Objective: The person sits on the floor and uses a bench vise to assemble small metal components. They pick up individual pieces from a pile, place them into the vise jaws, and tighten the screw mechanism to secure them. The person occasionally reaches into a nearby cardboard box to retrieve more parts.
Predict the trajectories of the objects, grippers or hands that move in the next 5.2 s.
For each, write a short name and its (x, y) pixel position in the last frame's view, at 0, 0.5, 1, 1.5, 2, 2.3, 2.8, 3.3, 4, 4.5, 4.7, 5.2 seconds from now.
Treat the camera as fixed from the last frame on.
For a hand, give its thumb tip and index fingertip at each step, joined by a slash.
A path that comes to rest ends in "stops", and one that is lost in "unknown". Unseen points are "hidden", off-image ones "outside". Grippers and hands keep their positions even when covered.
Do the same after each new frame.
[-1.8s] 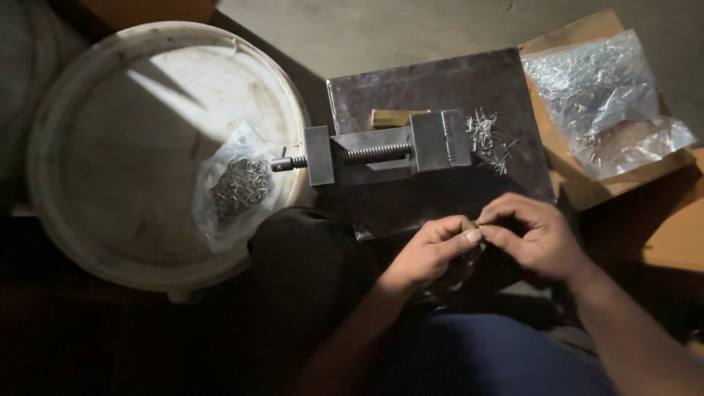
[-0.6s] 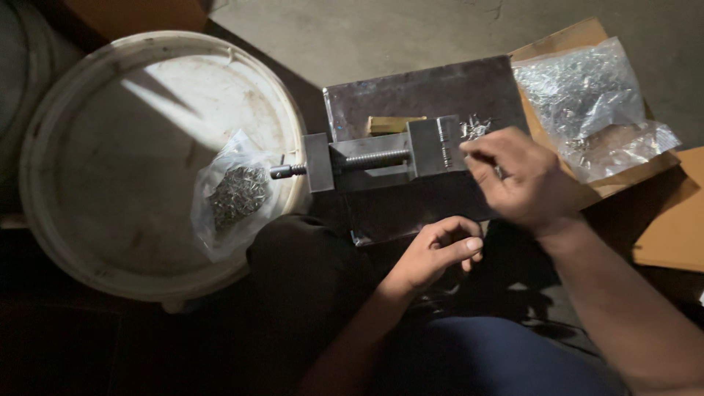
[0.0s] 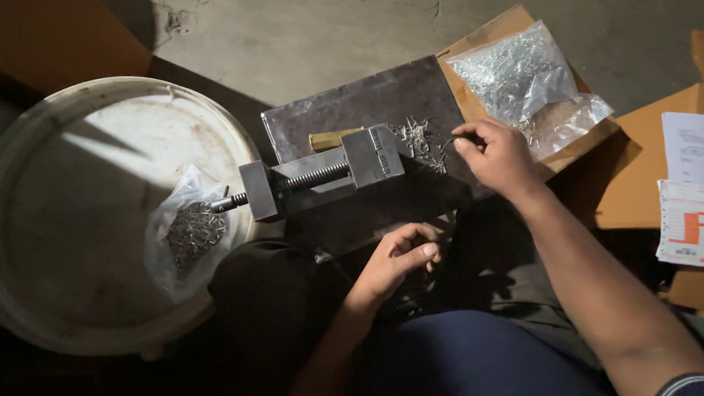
small metal pin: hidden (444, 153) (439, 219) (432, 237) (431, 236) (430, 235) (429, 225) (430, 227) (426, 213) (391, 171) stops
left hand: (433, 248)/(439, 243) (433, 247)/(440, 241) (429, 240)/(440, 232) (424, 237)/(434, 245) (427, 237)/(439, 249) (425, 234)/(435, 250) (425, 231)/(431, 245) (425, 230)/(430, 245) (405, 217)/(414, 232) stops
right hand: (458, 142)/(458, 131) (453, 143)/(456, 138) (446, 212)/(450, 211) (435, 241)/(439, 233) (433, 241)/(441, 234) (432, 240)/(439, 232) (437, 234)/(435, 229) (437, 234)/(433, 229) (433, 213)/(436, 208) (398, 174)/(399, 165) (401, 174)/(399, 165) (411, 182)/(413, 174)

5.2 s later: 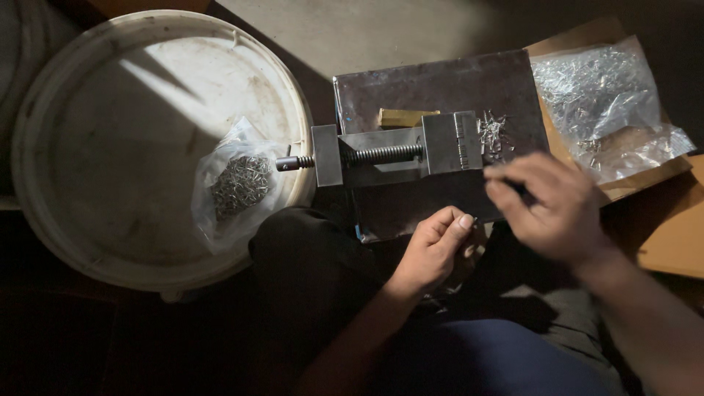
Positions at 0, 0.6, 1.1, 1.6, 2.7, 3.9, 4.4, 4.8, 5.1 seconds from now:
small metal pin: (475, 220) (472, 223) (480, 205) (483, 221) (466, 165) (455, 171) hidden hidden hidden
left hand: (467, 218)/(473, 233) (468, 225)/(468, 230) (463, 210)/(478, 239) (470, 217)/(483, 238) (466, 177)/(444, 202) (457, 182)/(435, 206) (468, 176)/(452, 201) (462, 173)/(447, 209) (462, 171)/(451, 203)
right hand: (485, 183)/(488, 176) (482, 229)/(478, 223) (487, 206)/(485, 198) (490, 230)/(490, 222) (482, 165)/(486, 156) (536, 175)/(537, 161) (532, 175)/(532, 155) (521, 172)/(524, 156) (524, 176)/(527, 158)

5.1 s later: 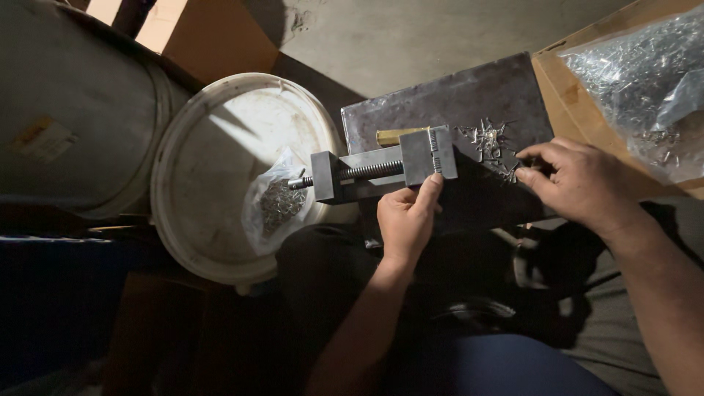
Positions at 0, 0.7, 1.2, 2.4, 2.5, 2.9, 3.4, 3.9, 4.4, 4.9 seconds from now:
small metal pin: hidden hidden hidden (511, 173) (509, 172) (509, 172) (504, 177) (495, 193) (477, 195) (467, 187)
left hand: (436, 175)/(437, 205) (435, 174)/(438, 201) (435, 172)/(439, 199) (495, 209)/(483, 202) (493, 208)/(482, 199) (489, 208)/(481, 197) (488, 212)/(479, 200) (490, 212)/(485, 198) (463, 204)/(461, 195) (453, 197)/(453, 192)
right hand: (518, 175)/(523, 157) (518, 178)/(523, 158) (518, 178)/(521, 158) (517, 184)/(518, 163) (513, 182)/(516, 164) (511, 178)/(520, 162) (511, 180)/(517, 169) (504, 201)/(504, 192) (493, 205)/(489, 198) (472, 185)/(475, 180)

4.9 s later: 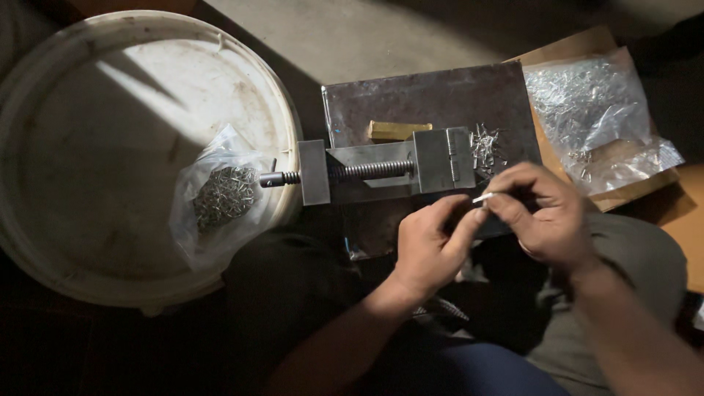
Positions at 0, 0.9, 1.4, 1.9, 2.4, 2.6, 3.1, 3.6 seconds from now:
small metal pin: (482, 198) (457, 182) (454, 183) hidden hidden hidden hidden hidden
small metal pin: hidden hidden hidden (504, 192) (497, 200) (488, 208) (480, 193) (459, 181)
left hand: (484, 211)/(475, 204) (476, 210)/(470, 204) (475, 208)/(469, 208) (480, 220)/(469, 211) (492, 225)/(476, 215) (491, 219)/(485, 212) (483, 214)/(473, 212) (484, 214)/(472, 211)
right hand: (493, 197)/(495, 191) (466, 189)/(473, 179) (480, 179)/(482, 169) (513, 192)/(513, 180) (505, 198)/(510, 194) (496, 206)/(498, 202) (492, 195)/(497, 188) (470, 183)/(476, 174)

